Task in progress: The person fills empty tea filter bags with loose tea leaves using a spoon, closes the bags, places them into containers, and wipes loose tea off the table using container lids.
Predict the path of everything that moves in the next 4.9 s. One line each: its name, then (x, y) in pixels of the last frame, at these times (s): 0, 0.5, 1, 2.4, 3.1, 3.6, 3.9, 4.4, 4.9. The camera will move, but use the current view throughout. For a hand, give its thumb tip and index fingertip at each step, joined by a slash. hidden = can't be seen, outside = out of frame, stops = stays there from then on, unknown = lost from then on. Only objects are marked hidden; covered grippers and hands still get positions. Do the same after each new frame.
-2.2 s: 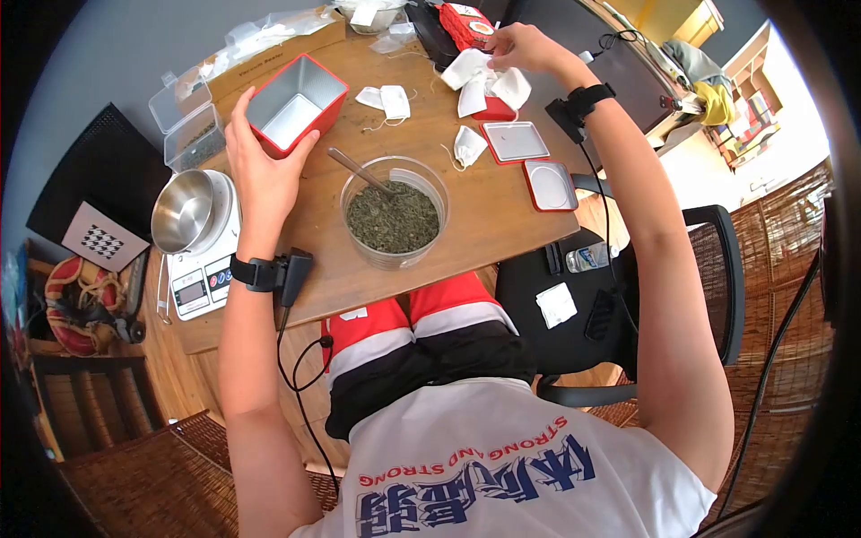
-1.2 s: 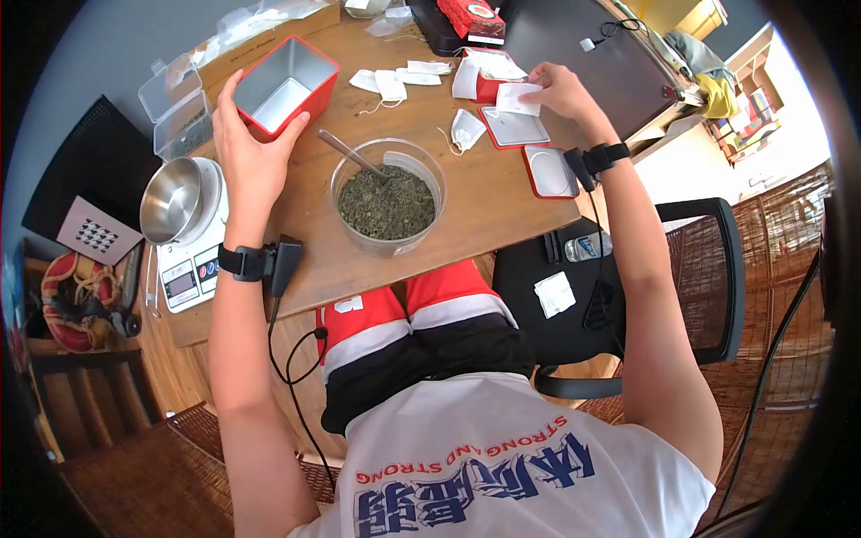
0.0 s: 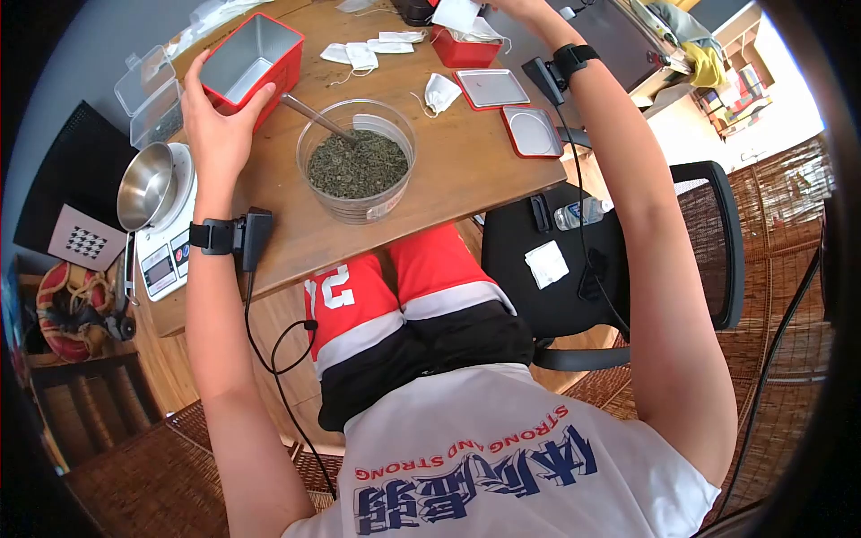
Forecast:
large red tin box: (253, 67) (252, 68) (241, 73) (243, 84) stops
white drawstring tea bag: (441, 93) (439, 95) (408, 67) (349, 128) (346, 149) (355, 155) (375, 138) (375, 137) (363, 120)
flat white tea filter bag: (456, 13) (468, 26) stops
left hand: (267, 84)/(207, 51) (270, 81)/(208, 52) (259, 81)/(190, 61) (326, 108)/(329, 80) (326, 108)/(321, 97) (332, 114)/(329, 109) (334, 122)/(332, 114) (334, 118)/(331, 114) (331, 119)/(329, 102)
right hand: outside (447, 103)/(444, 84) (418, 70)/(415, 55) (347, 92)/(337, 84) (357, 102)/(347, 92) (371, 115)/(366, 109) (361, 107)/(360, 100) (353, 95)/(351, 97) (349, 90)/(344, 85)

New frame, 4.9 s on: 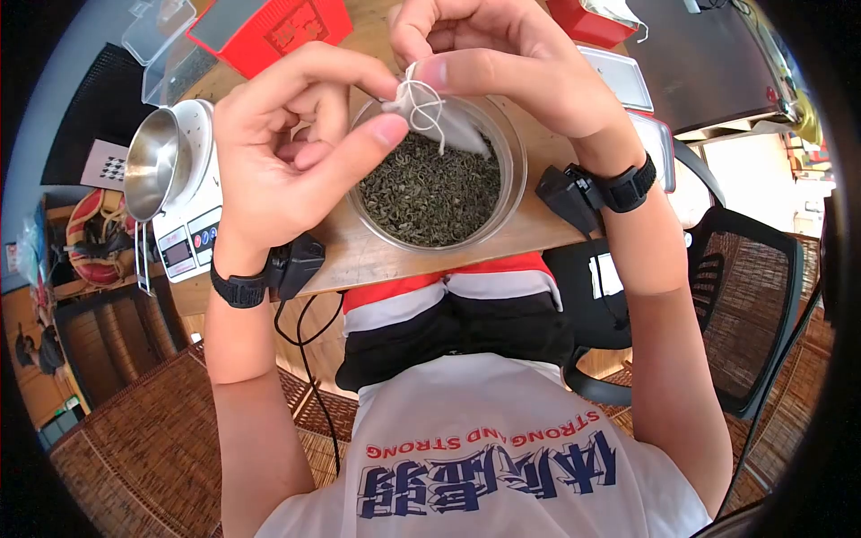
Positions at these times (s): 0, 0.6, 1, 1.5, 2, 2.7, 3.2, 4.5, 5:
white drawstring tea bag: (441, 118) (452, 140) (433, 127) (453, 158) (420, 113) (431, 38) (426, 121) (394, 71) outside
left hand: (388, 120)/(386, 94) (392, 132)/(382, 128) (374, 94)/(368, 96) (377, 115)/(376, 117) (368, 110)/(366, 102) (364, 117)/(347, 124) (272, 88)/(323, 119) (389, 99)/(360, 114) (372, 86)/(377, 121)
right hand: (423, 84)/(416, 71) (433, 110)/(431, 107) (447, 90)/(440, 64) (410, 108)/(418, 105) (417, 176)/(369, 71) (436, 80)/(394, 9) (437, 135)/(413, 92) (410, 33)/(378, 22) outside

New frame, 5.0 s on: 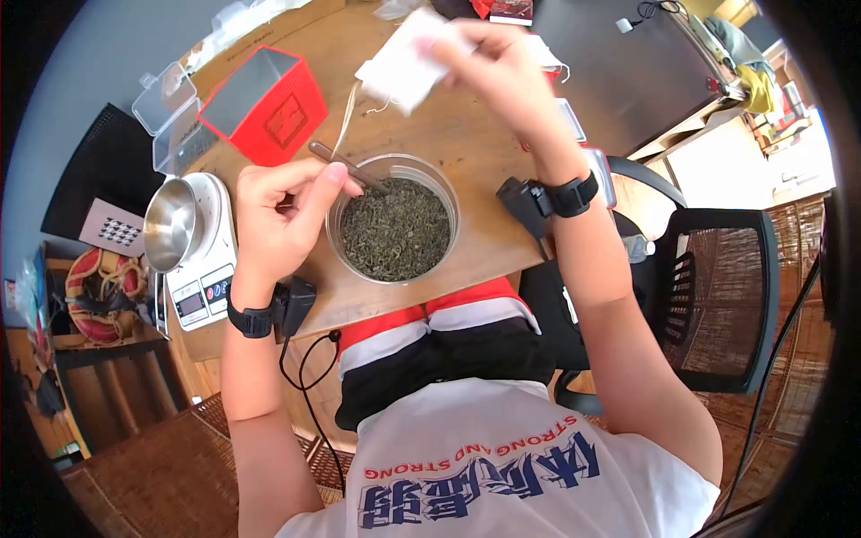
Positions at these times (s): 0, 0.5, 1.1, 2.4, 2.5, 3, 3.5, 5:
large red tin box: (266, 108) (266, 108) (266, 108) (266, 108) (266, 108) (266, 108) (266, 108) (215, 96)
white drawstring tea bag: (412, 59) (508, 46) hidden hidden hidden hidden hidden hidden
bunch of white tea filter bags: (408, 69) (408, 69) (408, 69) (394, 90) (394, 93) (397, 117) (517, 49) (517, 51)
left hand: (343, 167)/(350, 191) (281, 147)/(317, 183) (218, 145)/(274, 160) (220, 140)/(276, 155) (221, 142)/(277, 157) (224, 141)/(280, 159) (230, 137)/(286, 158) (245, 119)/(162, 121)
right hand: (428, 51)/(421, 53) (520, 32)/(525, 31) (477, 31)/(479, 13) (412, 82)/(404, 62) (414, 88)/(406, 61) (421, 115)/(412, 101) (548, 54)/(538, 40) (513, 18)/(519, 48)

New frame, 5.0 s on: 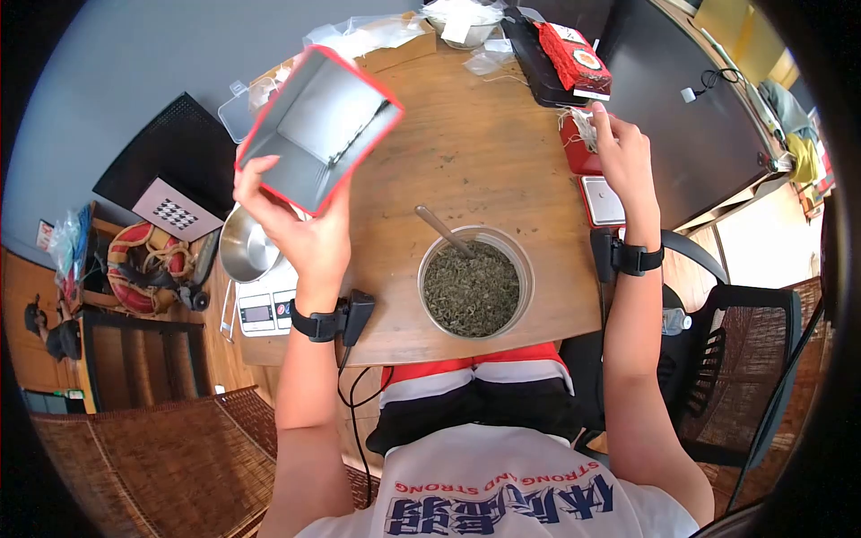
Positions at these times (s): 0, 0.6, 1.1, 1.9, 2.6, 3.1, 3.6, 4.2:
large red tin box: (319, 130) (344, 125) (341, 142) (336, 148) (342, 149) (346, 153) (342, 164) (342, 164)
clear plastic tub of tea leaves with spoon: (474, 284) (474, 284) (474, 284) (463, 112) (424, 81) (437, 112) stops
left hand: (356, 168)/(275, 153) (366, 166)/(296, 132) (358, 172)/(305, 158) (355, 176)/(300, 158) (358, 173)/(302, 150) (364, 172)/(288, 134) (468, 405)/(469, 396) (362, 325)/(350, 305)
right hand: (598, 104)/(598, 129) (592, 105)/(597, 101) (504, 337)/(500, 286) (474, 127)/(486, 121) (430, 92)/(436, 84) (479, 131)/(482, 102) (632, 191)/(647, 188) (622, 208)/(639, 221)

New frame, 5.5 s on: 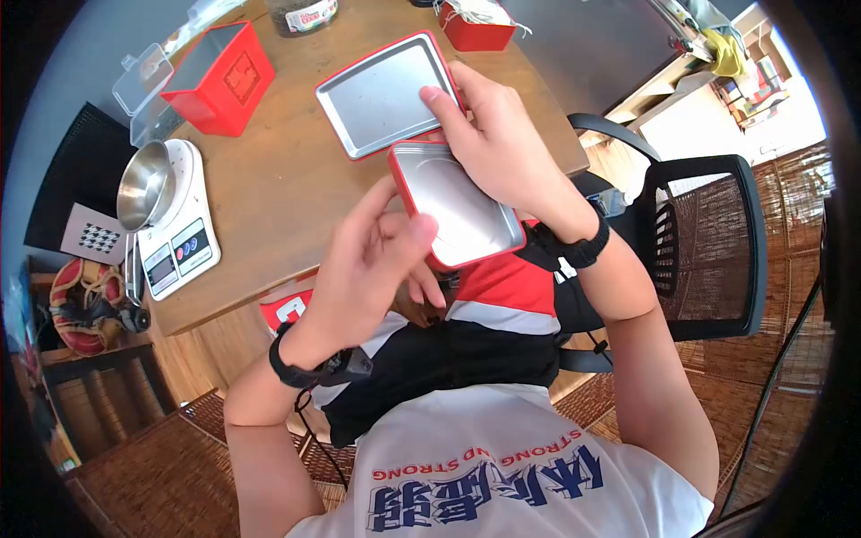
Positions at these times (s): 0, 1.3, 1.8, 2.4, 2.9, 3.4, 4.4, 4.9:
large red rectangular tin lid: (387, 94) (292, 35) (288, 37) (295, 80) (259, 170) (222, 151) (212, 201) (208, 231)
small red square tin lid: (457, 202) (412, 281) (422, 277) (421, 277) (422, 274) (416, 276) (422, 283) (425, 286)
left hand: (427, 225)/(429, 181) (394, 277)/(408, 265) (405, 273)/(417, 261) stops
right hand: (430, 90)/(435, 94) (304, 30)/(326, 23) (302, 33)/(320, 24) (327, 76)/(323, 69) (326, 164)/(307, 156) (263, 135)/(246, 134) unknown

